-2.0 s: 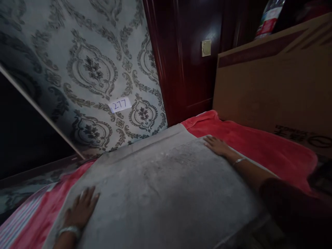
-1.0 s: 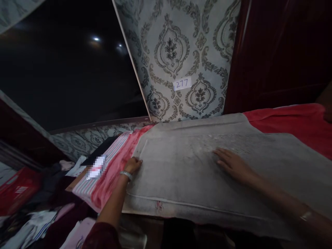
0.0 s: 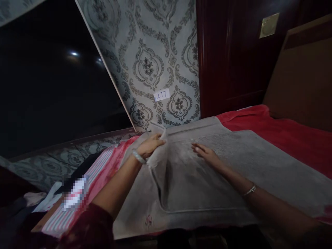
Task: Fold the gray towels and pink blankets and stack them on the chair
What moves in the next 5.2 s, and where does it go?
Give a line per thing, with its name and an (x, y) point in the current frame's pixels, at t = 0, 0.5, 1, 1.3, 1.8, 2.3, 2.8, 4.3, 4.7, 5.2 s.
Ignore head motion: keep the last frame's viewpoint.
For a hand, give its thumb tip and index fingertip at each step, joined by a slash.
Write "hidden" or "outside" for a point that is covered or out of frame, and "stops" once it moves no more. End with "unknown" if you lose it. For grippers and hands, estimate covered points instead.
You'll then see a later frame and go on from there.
gray towel with a pale striped border: (213, 172) (210, 175) (214, 176) (214, 176) (209, 175) (201, 168) (173, 173) (166, 171) (169, 174) (168, 175)
left hand: (167, 143)/(168, 138) (185, 152)/(184, 150) (174, 155)/(169, 152) (177, 160)/(171, 156) (183, 175)/(180, 171) (176, 174)/(169, 165) (136, 182)/(134, 179) (144, 158)/(151, 158) (149, 163)/(146, 160) (152, 171)/(148, 176)
right hand: (195, 148)/(191, 145) (204, 155)/(199, 152) (215, 156)/(209, 150) (217, 153)/(212, 145) unknown

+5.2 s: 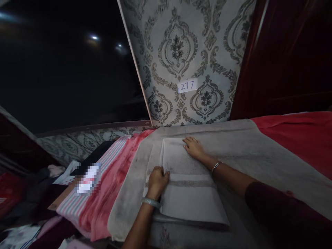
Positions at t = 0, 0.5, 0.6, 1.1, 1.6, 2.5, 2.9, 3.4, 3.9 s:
left hand: (169, 172)/(164, 177) (161, 173)/(158, 177) (161, 173)/(159, 176) (163, 173)/(162, 175) (176, 161)/(173, 153) (177, 141)/(175, 136) (183, 176)/(179, 161) (183, 179)/(181, 163) (156, 179)/(161, 168)
right hand: (184, 145)/(182, 140) (177, 146)/(175, 141) (178, 147)/(176, 141) (184, 166)/(183, 152) (182, 178)/(179, 162) (184, 192)/(174, 174) (183, 158)/(178, 150) (191, 143)/(189, 138) (217, 184)/(204, 167)

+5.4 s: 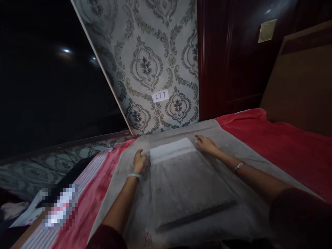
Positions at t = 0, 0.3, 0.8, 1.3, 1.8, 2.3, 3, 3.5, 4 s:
right hand: (190, 140)/(189, 137) (176, 173)/(171, 161) (203, 219)/(186, 193) (183, 151)/(180, 143) (189, 150)/(189, 144) (187, 176)/(182, 164) (218, 180)/(210, 167) (182, 158)/(177, 150) (188, 149)/(188, 143)

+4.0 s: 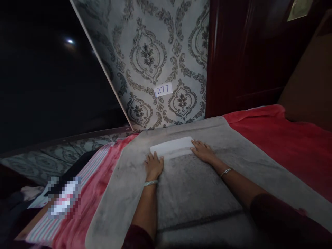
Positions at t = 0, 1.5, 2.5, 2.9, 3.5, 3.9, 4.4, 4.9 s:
left hand: (162, 157)/(155, 153) (175, 157)/(171, 149) (190, 198)/(183, 177) (170, 219)/(167, 195) (185, 224)/(185, 201) (192, 220)/(192, 200) (183, 214)/(193, 195) (179, 211)/(186, 198)
right hand: (190, 148)/(191, 141) (179, 155)/(176, 148) (191, 189)/(184, 173) (218, 194)/(210, 177) (230, 202)/(222, 180) (229, 201)/(220, 185) (229, 197)/(221, 182) (231, 208)/(221, 185)

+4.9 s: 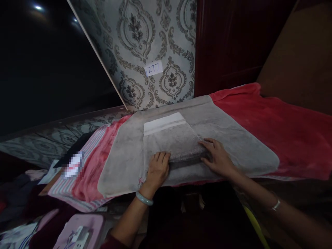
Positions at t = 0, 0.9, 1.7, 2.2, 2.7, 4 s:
gray towel with a pale striped border: (171, 140) (169, 140) (164, 132) (171, 125) (175, 142) (177, 147)
left hand: (165, 162)/(170, 154) (160, 167)/(160, 157) (149, 132)/(149, 130) (132, 79)/(130, 81) (166, 136)/(162, 129) (150, 149)/(150, 147)
right hand: (201, 156)/(196, 143) (187, 152)/(178, 149) (181, 122)/(177, 123) (165, 72)/(166, 67) (170, 131)/(168, 125) (197, 141)/(193, 135)

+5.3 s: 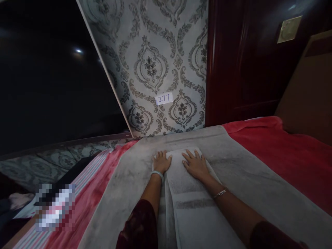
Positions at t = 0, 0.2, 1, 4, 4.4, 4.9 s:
gray towel with a pale striped border: (189, 197) (189, 197) (189, 197) (198, 201) stops
left hand: (171, 155)/(165, 151) (171, 158)/(165, 151) (181, 194)/(176, 177) (161, 179)/(158, 174) (173, 175)/(168, 163) (182, 181)/(176, 168)

